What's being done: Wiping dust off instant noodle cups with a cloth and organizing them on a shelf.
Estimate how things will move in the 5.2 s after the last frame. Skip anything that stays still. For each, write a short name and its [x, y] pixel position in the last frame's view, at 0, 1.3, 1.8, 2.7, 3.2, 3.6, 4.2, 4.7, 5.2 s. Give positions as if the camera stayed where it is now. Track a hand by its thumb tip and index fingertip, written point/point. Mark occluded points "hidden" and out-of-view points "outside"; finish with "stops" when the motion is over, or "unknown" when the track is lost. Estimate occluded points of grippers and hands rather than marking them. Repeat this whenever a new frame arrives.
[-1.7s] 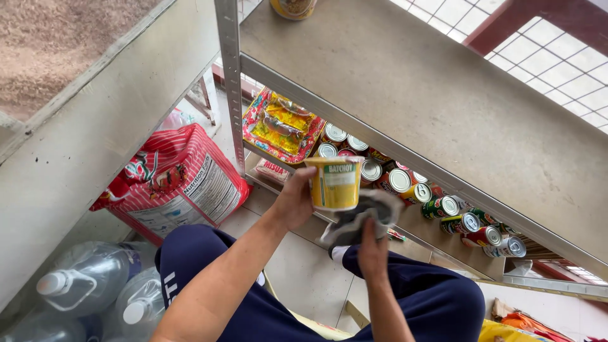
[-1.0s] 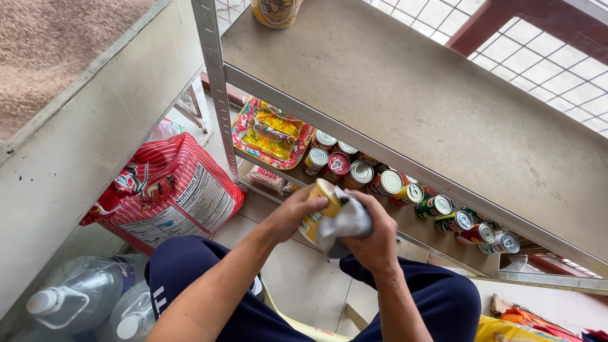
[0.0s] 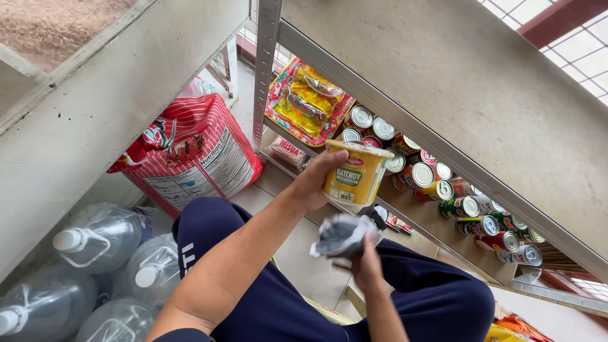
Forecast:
yellow Batchoy noodle cup: [355, 174] [364, 192] [358, 181] [351, 160] [351, 172] [347, 178] [350, 158] [362, 181] [353, 170]
gray wiping cloth: [342, 237] [404, 188] [394, 165] [359, 233] [374, 182] [388, 161] [369, 172] [421, 179] [365, 245]
left hand: [343, 156]/[357, 157] [360, 169]/[370, 158] [355, 159]/[357, 150] [334, 147]/[347, 139] [348, 156]/[356, 155] [345, 157]/[363, 155] [349, 156]/[350, 137] [345, 147]/[367, 163] [336, 141]/[355, 143]
right hand: [377, 230]/[357, 230] [381, 192]/[411, 172] [371, 172]/[401, 149] [390, 234]/[373, 232] [354, 207]/[384, 165] [373, 160]/[404, 147] [340, 189]/[390, 151] [431, 167]/[418, 165] [388, 231]/[367, 232]

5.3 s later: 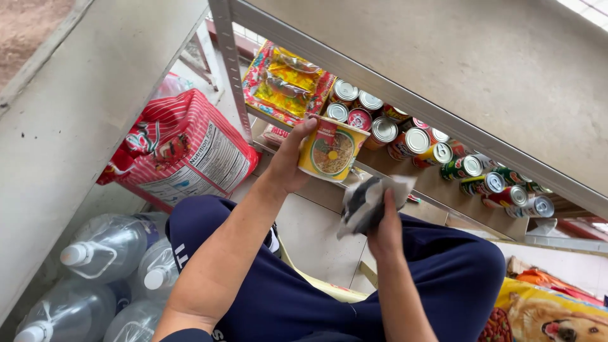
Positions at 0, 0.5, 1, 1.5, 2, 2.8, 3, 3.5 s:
yellow Batchoy noodle cup: [332, 149] [336, 169] [345, 163] [331, 135] [351, 157] [318, 108] [318, 104] [318, 109]
gray wiping cloth: [371, 203] [378, 150] [389, 140] [370, 186] [393, 126] [337, 221] [356, 182] [347, 152]
left hand: [312, 117]/[335, 119] [341, 145]/[350, 146] [348, 140]/[347, 123] [335, 140]/[328, 112] [363, 194]/[354, 124] [289, 99]/[313, 96] [281, 89]/[318, 97] [286, 104]/[305, 102]
right hand: [392, 190]/[376, 188] [349, 154]/[377, 135] [357, 143]/[384, 129] [373, 192]/[376, 178] [377, 138]/[401, 113] [336, 220]/[347, 205] [351, 185]/[379, 162] [345, 143]/[364, 127]

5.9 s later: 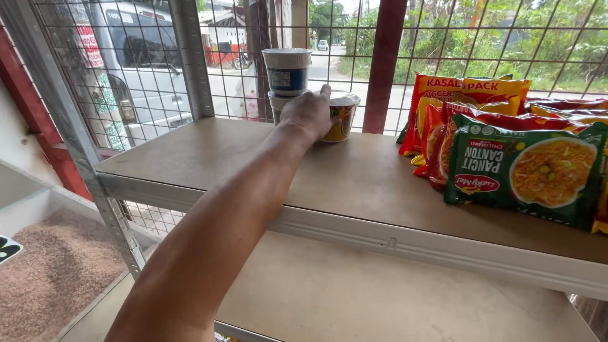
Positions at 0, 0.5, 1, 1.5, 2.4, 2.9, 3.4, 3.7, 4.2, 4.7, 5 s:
yellow Batchoy noodle cup: [337, 117] [343, 114] [345, 128] hidden hidden hidden hidden hidden hidden hidden hidden
yellow Spicy Bulalo noodle cup: hidden hidden hidden [213, 257] [200, 254] outside outside outside outside outside outside
left hand: [340, 119]/[324, 90] [334, 122]/[315, 97] [335, 116]/[323, 94] [219, 276]/[194, 262] [218, 262]/[189, 259] outside outside outside outside outside outside

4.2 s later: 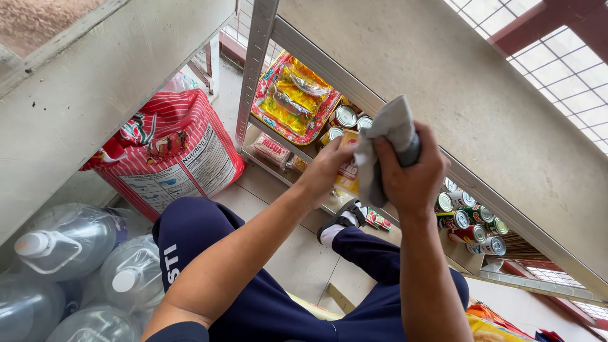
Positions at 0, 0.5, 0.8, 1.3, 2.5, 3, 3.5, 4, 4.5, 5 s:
gray wiping cloth: [388, 144] [404, 137] [321, 240] [406, 160] [389, 166] [317, 256] [341, 167] [347, 167] [373, 183] [315, 252]
yellow Spicy Bulalo noodle cup: [349, 163] [355, 162] [335, 134] [343, 158] [349, 181] [336, 143] [334, 141] [332, 138] [341, 175] [350, 157]
left hand: [358, 145]/[358, 147] [349, 144]/[357, 153] [313, 112]/[333, 117] [339, 133]/[340, 136] [345, 138]/[365, 156] [312, 111]/[333, 120] [331, 135]/[344, 137] [335, 135]/[343, 146] [346, 151]/[354, 149] [335, 140]/[349, 134]
right hand: [371, 143]/[396, 128] [390, 129]/[400, 134] [319, 235]/[327, 233] [382, 176]/[402, 166] [371, 166]/[394, 159] [325, 238]/[324, 246] [334, 185]/[372, 145] [333, 176]/[379, 141] [355, 184]/[392, 160] [319, 250]/[325, 250]

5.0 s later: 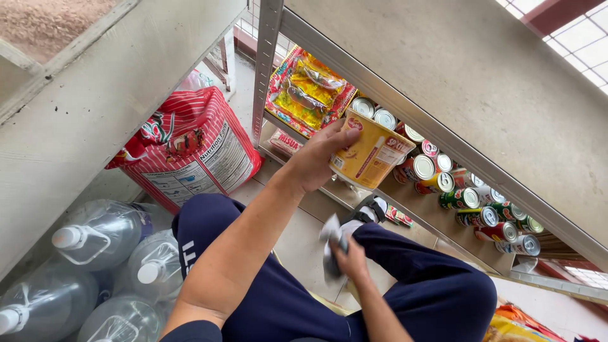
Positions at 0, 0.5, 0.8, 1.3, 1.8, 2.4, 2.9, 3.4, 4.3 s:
gray wiping cloth: [333, 247] [445, 179] [410, 179] [414, 157] [426, 157] [360, 225] [402, 173] [414, 169] [423, 180]
yellow Spicy Bulalo noodle cup: [371, 151] [382, 159] [365, 178] [364, 177] [369, 178] [372, 146] [368, 165] [369, 172] [377, 158]
left hand: [354, 134]/[369, 127] [364, 146]/[368, 140] [381, 160]/[376, 160] [359, 143]/[371, 157] [363, 150]/[373, 163] [351, 124]/[367, 127] [372, 147]/[377, 145] [370, 139]/[375, 159] [353, 116]/[372, 144]
right hand: [336, 245]/[343, 245] [380, 196]/[415, 182] [386, 173]/[421, 164] [393, 155]/[409, 156] [412, 156]/[419, 156] [371, 223]/[362, 220] [386, 170]/[432, 154] [393, 163]/[425, 153] [415, 182]/[409, 179]

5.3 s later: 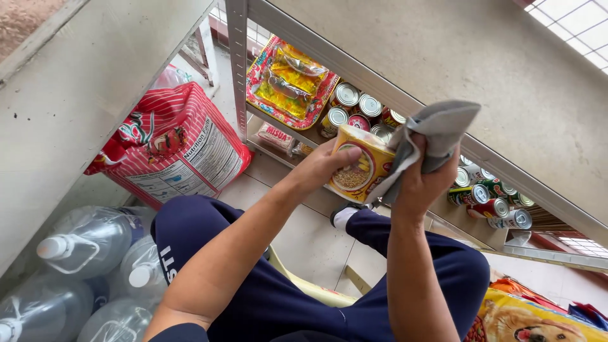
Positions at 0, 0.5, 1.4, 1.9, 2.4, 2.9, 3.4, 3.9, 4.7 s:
gray wiping cloth: [432, 138] [409, 130] [392, 159] [370, 185] [391, 112] [392, 118] [435, 124] [316, 224] [383, 122]
yellow Spicy Bulalo noodle cup: [360, 165] [349, 161] [349, 150] [347, 147] [341, 154] [342, 157] [359, 167] [357, 139] [339, 151]
left hand: [361, 154]/[367, 150] [345, 139]/[358, 146] [361, 154]/[346, 121] [333, 123]/[336, 116] [338, 127]/[341, 130] [332, 124]/[348, 137] [334, 133]/[357, 149] [342, 125]/[343, 105] [332, 129]/[341, 122]
right hand: [403, 141]/[424, 131] [387, 129]/[409, 127] [377, 167]/[375, 158] [361, 190]/[363, 183] [374, 116]/[402, 106] [368, 127]/[402, 112] [420, 130]/[414, 128] [314, 231]/[320, 216] [358, 120]/[386, 104]

